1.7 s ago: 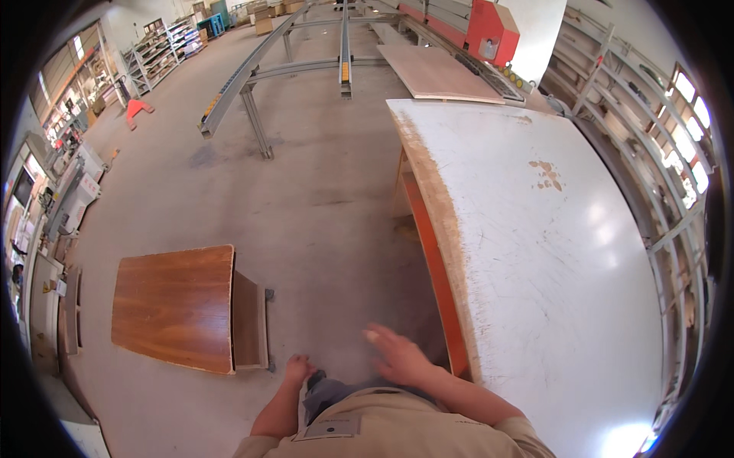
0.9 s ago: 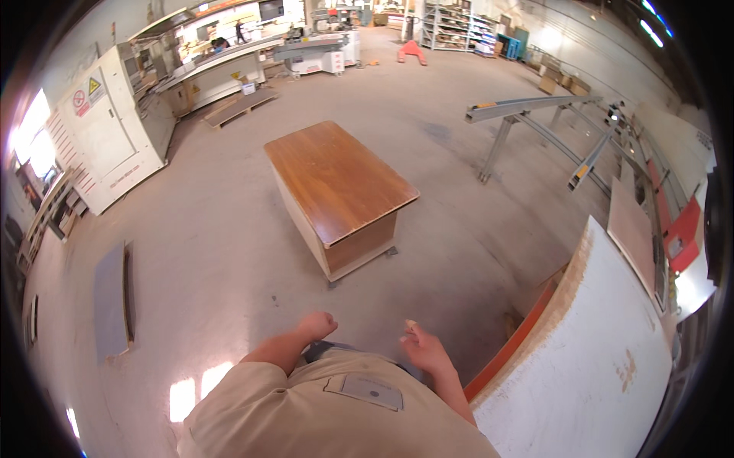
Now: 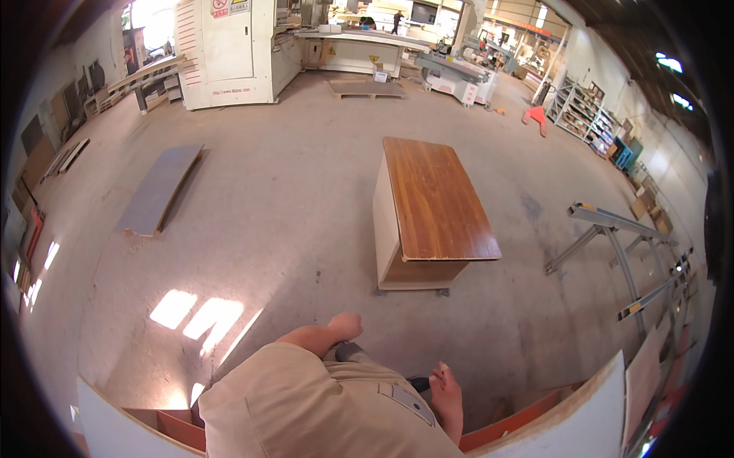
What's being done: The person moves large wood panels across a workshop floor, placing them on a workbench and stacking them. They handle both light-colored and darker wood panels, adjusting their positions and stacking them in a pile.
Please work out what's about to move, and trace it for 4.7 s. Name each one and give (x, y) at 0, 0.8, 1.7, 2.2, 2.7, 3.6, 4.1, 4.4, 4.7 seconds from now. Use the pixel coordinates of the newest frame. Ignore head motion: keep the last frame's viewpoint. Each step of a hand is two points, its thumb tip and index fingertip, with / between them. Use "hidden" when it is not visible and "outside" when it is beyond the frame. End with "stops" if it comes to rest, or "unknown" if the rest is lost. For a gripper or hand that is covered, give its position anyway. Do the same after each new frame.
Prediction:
left hand: (357, 327)/(355, 327) (365, 326)/(359, 326) (379, 273)/(420, 268) (437, 289)/(438, 285) (334, 330)/(328, 334) (354, 336)/(351, 332) (348, 336)/(342, 335) (338, 333)/(333, 330) (341, 335)/(335, 333)
right hand: (433, 377)/(441, 364) (434, 377)/(442, 364) (433, 376)/(440, 363) (438, 374)/(442, 363) (462, 368)/(457, 365) (449, 370)/(448, 362) (435, 372)/(437, 364) (427, 373)/(429, 364) (429, 374)/(431, 365)

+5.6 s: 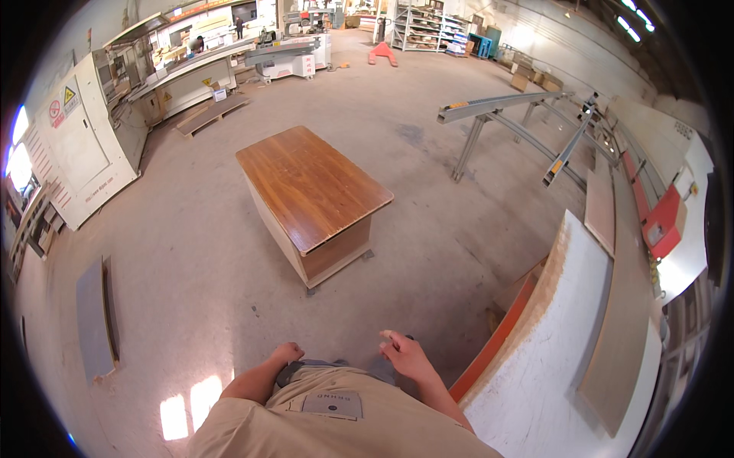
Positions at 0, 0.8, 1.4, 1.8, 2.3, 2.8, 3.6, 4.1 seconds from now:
long grey-brown wood panel with white label: (628, 286) (628, 286) (628, 286) (628, 286) (628, 286) (591, 402) outside outside
left hand: (302, 353)/(298, 353) (296, 346)/(292, 348) (333, 340)/(330, 341) (301, 340)/(300, 341) (294, 340)/(290, 339) (375, 333)/(369, 330) (345, 343)/(340, 340) (375, 353)/(368, 352)
right hand: (383, 345)/(382, 335) (366, 346)/(367, 332) (380, 355)/(380, 342) (377, 359)/(377, 345) (563, 341)/(573, 328) (562, 444)/(572, 446) outside outside

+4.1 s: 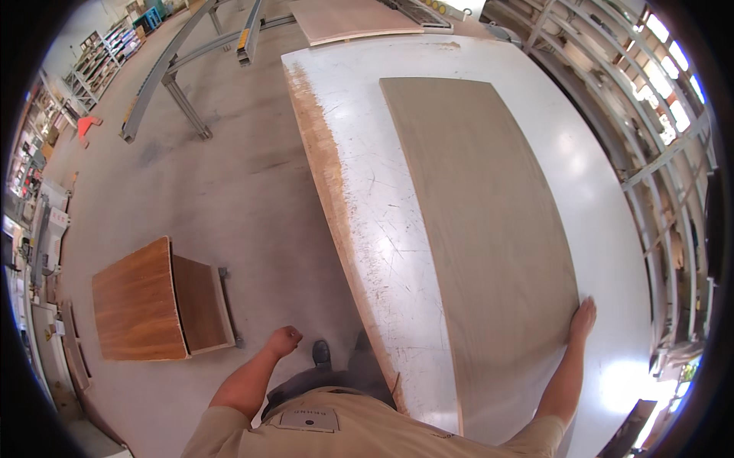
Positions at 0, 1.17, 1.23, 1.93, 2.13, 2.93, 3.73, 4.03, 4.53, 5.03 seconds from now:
long grey-brown wood panel with white label: (510, 332) (428, 312) (423, 315) (255, 351) (227, 349) (238, 344) (229, 322) (186, 319) (136, 308) (161, 296)
left hand: (301, 334)/(298, 337) (364, 344)/(378, 336) (355, 350)/(369, 341) (222, 385)/(233, 382) (200, 386)/(208, 379) (159, 379)/(165, 369) (231, 382)/(238, 377) (188, 357)/(193, 354) (147, 340)/(152, 338) (175, 342)/(187, 348)
right hand: (584, 303)/(591, 298) (514, 252)/(519, 231) (506, 252)/(510, 231) (269, 234)/(268, 212) (254, 237)/(270, 226) (240, 281)/(227, 265) (586, 240)/(583, 240) (527, 224)/(521, 227) (349, 209)/(370, 206) (346, 225)/(360, 226)

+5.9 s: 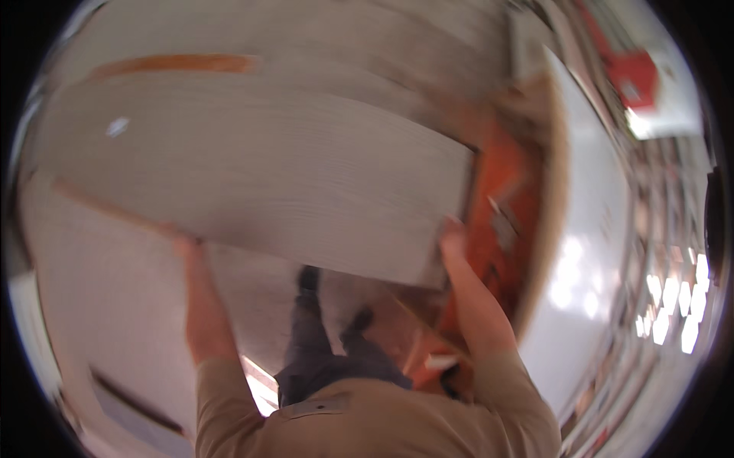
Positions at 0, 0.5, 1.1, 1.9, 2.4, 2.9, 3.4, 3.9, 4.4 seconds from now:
long grey-brown wood panel with white label: (206, 155) (157, 152) (144, 150) (140, 153) (146, 147) (151, 160) stops
long grey-brown wood panel with white label: hidden hidden hidden hidden hidden (604, 162) (604, 162) (588, 217) (574, 275)
left hand: (167, 219)/(179, 215) (150, 228)/(171, 229) (138, 231)/(155, 234) (138, 235)/(157, 238) (144, 231)/(161, 241) (134, 238)/(141, 242) (177, 263)/(171, 260) (415, 273)/(417, 267) (522, 275)/(528, 266)
right hand: (441, 225)/(443, 214) (442, 225)/(439, 228) (411, 240)/(399, 245) (394, 249)/(390, 259) (400, 234)/(392, 238) (369, 247)/(362, 252) (541, 264)/(556, 253) (545, 322)/(554, 320) (510, 383)/(523, 378)

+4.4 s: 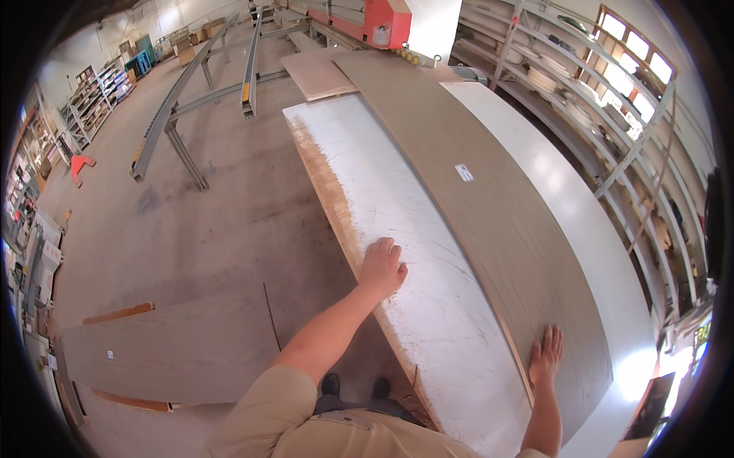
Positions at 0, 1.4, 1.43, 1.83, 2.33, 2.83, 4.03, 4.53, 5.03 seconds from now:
long grey-brown wood panel with white label: (482, 200) (486, 306) (477, 309) (407, 332) (320, 349) (255, 365) (212, 372) (227, 370) (196, 370)
left hand: (401, 263)/(397, 251) (364, 284)/(348, 282) (368, 290)/(359, 289) (358, 349)/(372, 347) (283, 386)/(294, 381) (226, 413)/(237, 403) (228, 412)/(234, 401) (293, 403)/(304, 395) (221, 412)/(229, 406)
right hand: (537, 345)/(551, 328) (521, 236)/(536, 220) (518, 238)/(533, 222) (458, 258)/(477, 233) (335, 262)/(340, 231) (232, 288)/(234, 271) (531, 223)/(536, 223) (508, 243)/(509, 247) (446, 266)/(447, 270)

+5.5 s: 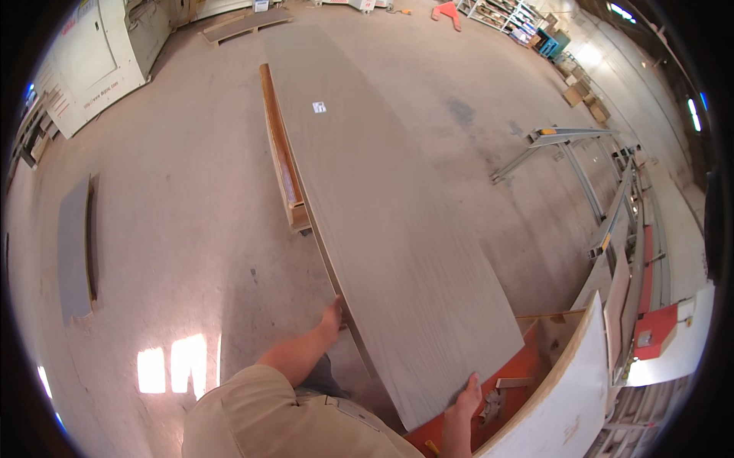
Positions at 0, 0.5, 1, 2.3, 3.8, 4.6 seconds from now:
long grey-brown wood panel with white label: (356, 177) (350, 159) (365, 208) (338, 148) (351, 168) (344, 190)
left hand: (337, 295)/(345, 304) (331, 304)/(353, 313) (333, 306)/(353, 319) (289, 195)/(289, 205) (350, 293)/(350, 303) (278, 194)/(278, 197)
right hand: (476, 374)/(468, 372) (451, 340)/(446, 341) (477, 366)/(482, 365) (438, 332)/(428, 335) (474, 281)/(475, 279) (406, 342)/(401, 345)

